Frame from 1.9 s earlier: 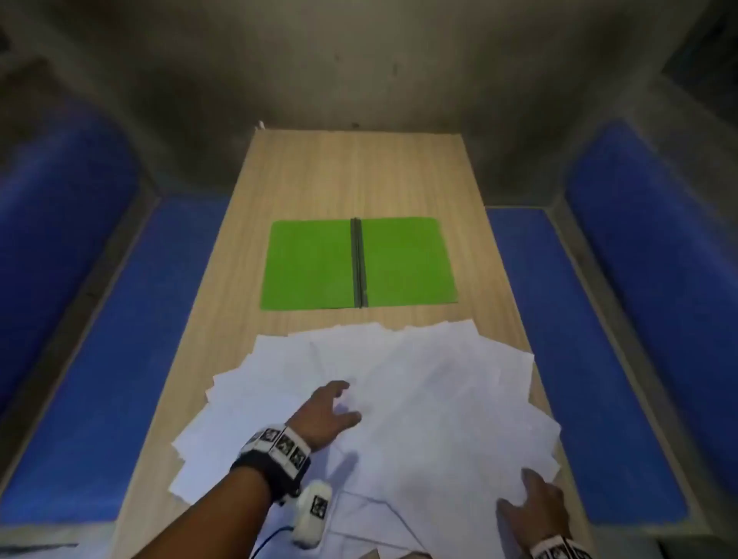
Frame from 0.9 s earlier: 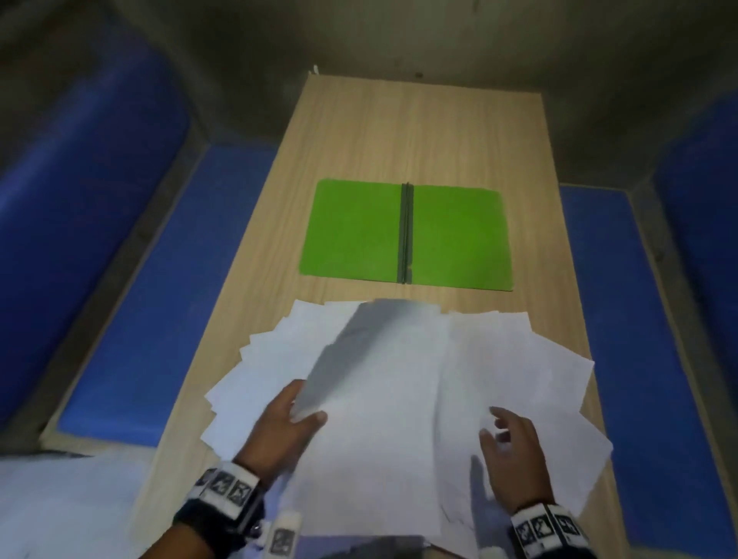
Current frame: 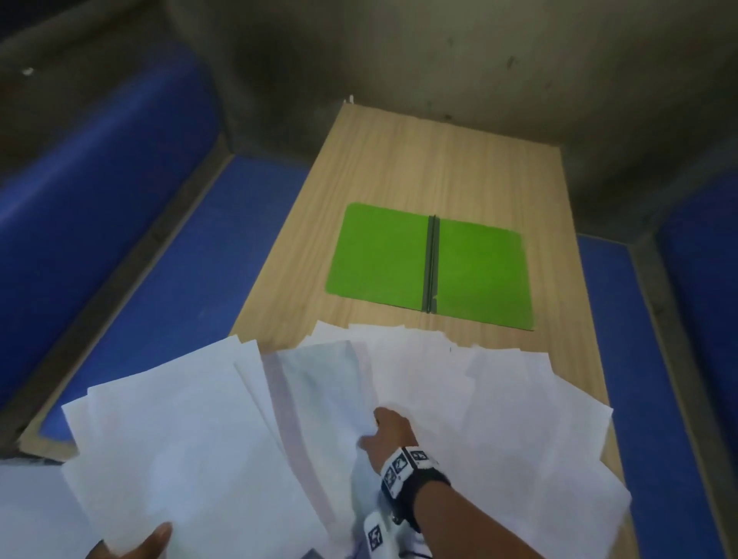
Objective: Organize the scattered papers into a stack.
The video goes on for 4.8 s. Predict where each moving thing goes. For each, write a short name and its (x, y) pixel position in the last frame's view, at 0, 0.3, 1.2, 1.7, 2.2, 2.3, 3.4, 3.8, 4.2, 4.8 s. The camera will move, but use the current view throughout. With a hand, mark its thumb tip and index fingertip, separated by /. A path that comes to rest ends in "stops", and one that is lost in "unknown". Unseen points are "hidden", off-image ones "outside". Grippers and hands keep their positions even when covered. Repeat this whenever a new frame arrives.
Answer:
stack of white papers: hidden hidden hidden hidden hidden (314, 461) (362, 464) (361, 463) (356, 460) (358, 457)
bunch of white sheets: hidden hidden hidden hidden hidden (536, 509) (614, 535) (581, 462) (472, 444) (487, 450)

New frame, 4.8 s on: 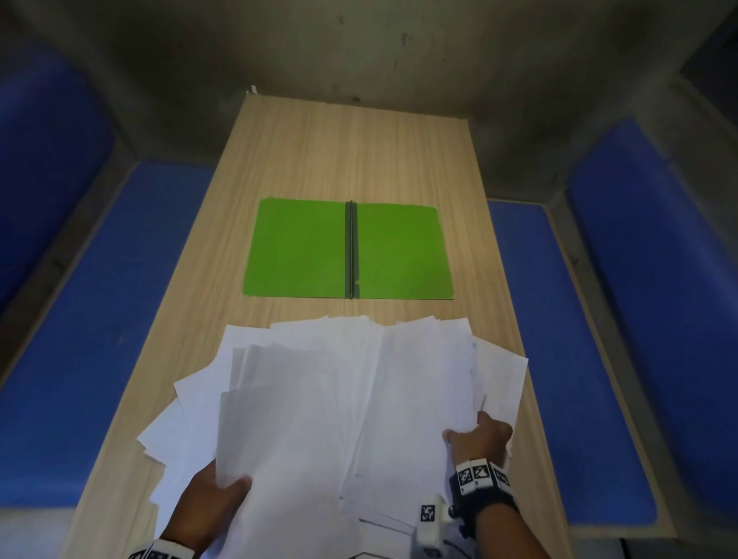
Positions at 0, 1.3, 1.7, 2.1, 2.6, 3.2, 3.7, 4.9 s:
stack of white papers: (288, 455) (349, 390) (343, 379) (343, 390) (345, 391) (336, 381) (83, 413) (190, 453)
bunch of white sheets: hidden hidden hidden hidden hidden hidden (292, 399) (373, 423)
left hand: (252, 481)/(245, 462) (299, 397)/(302, 388) (313, 406)/(304, 381) (297, 386)/(287, 360) (293, 375)/(273, 341) (306, 407)/(295, 400) (82, 444)/(69, 460) (176, 479)/(152, 481)
right hand: (444, 434)/(463, 431) (395, 408)/(398, 386) (367, 405)/(389, 372) (384, 394)/(406, 371) (410, 370)/(408, 359) (367, 387)/(375, 380) (270, 443)/(318, 394) (400, 414)/(421, 409)

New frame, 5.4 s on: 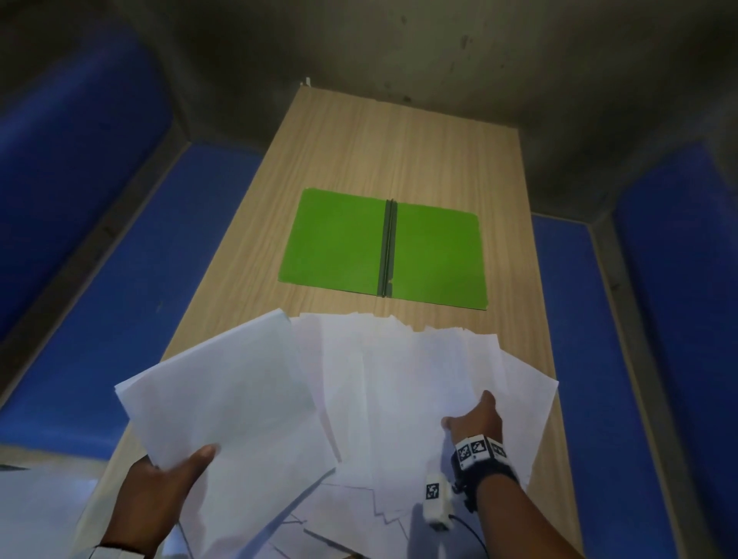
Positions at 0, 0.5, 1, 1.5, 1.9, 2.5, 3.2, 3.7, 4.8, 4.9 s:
stack of white papers: (231, 424) (237, 429) (242, 434) (222, 432) (221, 432) (227, 431) (240, 435) (262, 439) (238, 452) (230, 446)
bunch of white sheets: (421, 421) (432, 417) (527, 371) (332, 421) (372, 423) (383, 431) (449, 414) (534, 402) (384, 456) (392, 449)
left hand: (218, 445)/(194, 441) (222, 447)/(202, 447) (224, 452)/(208, 453) (224, 453)/(205, 457) (206, 455)/(187, 455) (210, 456)/(192, 461) (221, 454)/(203, 458) (240, 453)/(226, 458) (213, 465)/(200, 476) (205, 463)/(194, 475)
right hand: (444, 421)/(483, 398) (467, 422)/(484, 421) (542, 404)/(542, 406) (369, 419)/(381, 412) (422, 408)/(424, 403) (433, 430)/(448, 415) (482, 409)/(494, 408) (556, 426)/(574, 436) (418, 437)/(424, 396) (428, 435)/(437, 415)

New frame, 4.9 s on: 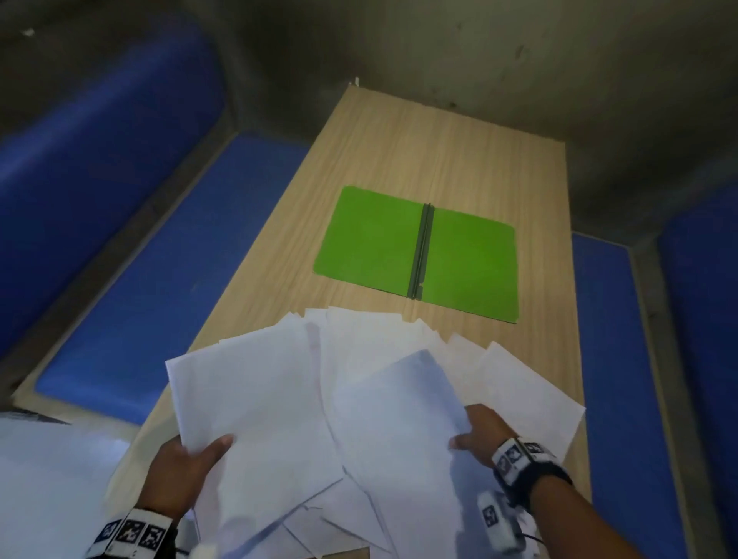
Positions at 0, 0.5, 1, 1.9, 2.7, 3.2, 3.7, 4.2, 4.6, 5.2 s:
stack of white papers: (256, 424) (278, 415) (400, 434) (430, 389) (428, 391) (417, 374) (228, 372) (182, 389) (180, 389) (198, 409)
bunch of white sheets: (409, 449) (506, 411) hidden hidden hidden hidden hidden hidden hidden hidden
bunch of white sheets: hidden hidden hidden hidden hidden hidden (337, 388) (333, 399) (354, 400) (383, 405)
left hand: (232, 437)/(221, 447) (256, 420)/(249, 415) (329, 380)/(356, 400) (400, 386)/(385, 355) (403, 394)/(383, 365) (380, 393)/(367, 365) (212, 393)/(198, 406) (181, 410)/(165, 411) (180, 412)/(161, 424) (192, 427)/(177, 440)
right hand: (447, 441)/(457, 423) (525, 429)/(536, 411) (431, 467)/(442, 423) (476, 393)/(492, 371) (451, 391)/(467, 378) (441, 380)/(451, 366) (338, 369)/(364, 350) (348, 395)/(372, 359) (392, 395)/(401, 406) (416, 414)/(425, 406)

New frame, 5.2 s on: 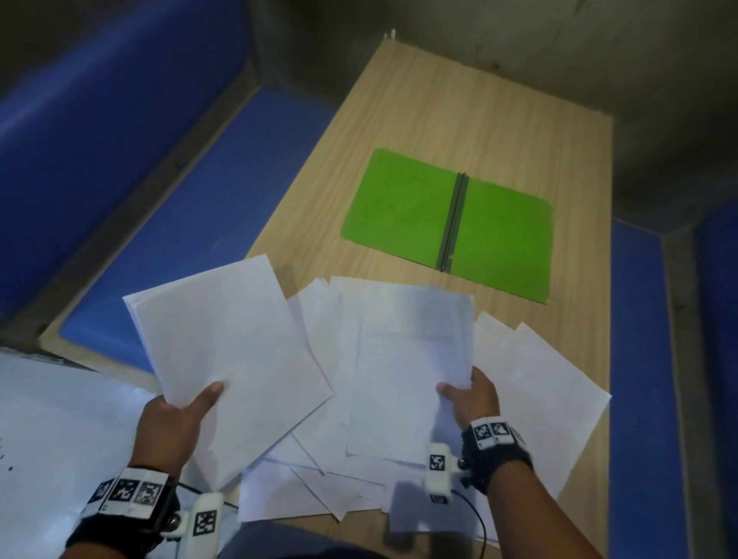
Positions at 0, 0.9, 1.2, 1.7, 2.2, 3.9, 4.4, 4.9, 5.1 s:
stack of white papers: (228, 363) (197, 371) (198, 370) (179, 350) (243, 369) (270, 378) (263, 377) stops
bunch of white sheets: (409, 375) (333, 380) (330, 381) (460, 404) (445, 419) (445, 433) (455, 407) (443, 378) (490, 395)
left hand: (223, 381)/(207, 392) (201, 389)/(184, 403) (203, 388)/(188, 403) (176, 377)/(164, 404) (241, 387)/(219, 400) (266, 392)/(244, 403) (262, 393)/(235, 400) (270, 391)/(233, 394) (264, 393)/(230, 398)
right hand: (441, 386)/(450, 378) (371, 366)/(387, 346) (360, 372)/(377, 343) (478, 416)/(496, 407) (495, 417)/(497, 406) (491, 462)/(505, 441) (491, 423)/(504, 421) (467, 397)/(475, 396) (509, 406)/(518, 412)

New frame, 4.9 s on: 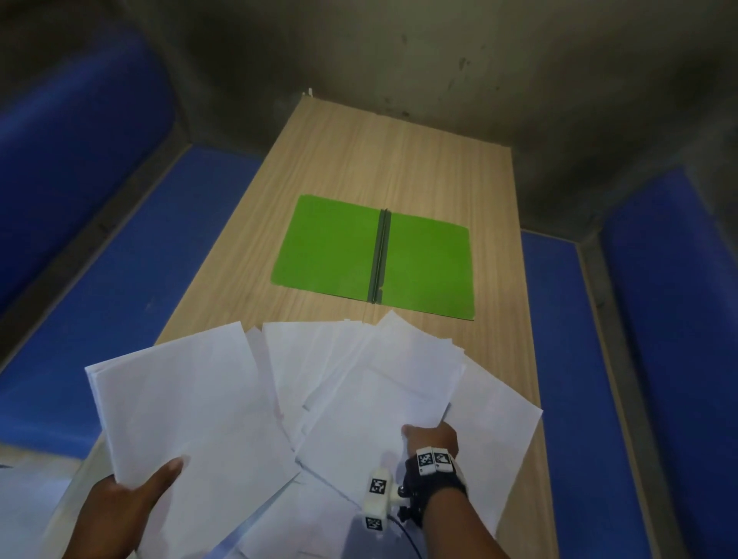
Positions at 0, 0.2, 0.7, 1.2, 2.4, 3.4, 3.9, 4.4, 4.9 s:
stack of white papers: (190, 436) (188, 435) (204, 432) (209, 438) (211, 437) (378, 430) (381, 380) (380, 379) (389, 389)
bunch of white sheets: (381, 409) (426, 419) (476, 432) (581, 397) (418, 429) hidden hidden hidden hidden
left hand: (192, 455)/(154, 467) (186, 459)/(150, 471) (198, 454)/(175, 465) (201, 456)/(178, 468) (200, 456)/(178, 471) (296, 423)/(292, 415) (337, 407)/(328, 377) (351, 393)/(341, 371) (358, 386)/(346, 362)
right hand: (405, 424)/(415, 421) (444, 426)/(455, 431) (492, 463)/(507, 459) (572, 444)/(583, 451) (448, 444)/(460, 448) (453, 439)/(460, 412) (425, 417)/(441, 389) (408, 382)/(420, 369) (412, 392)/(431, 373)

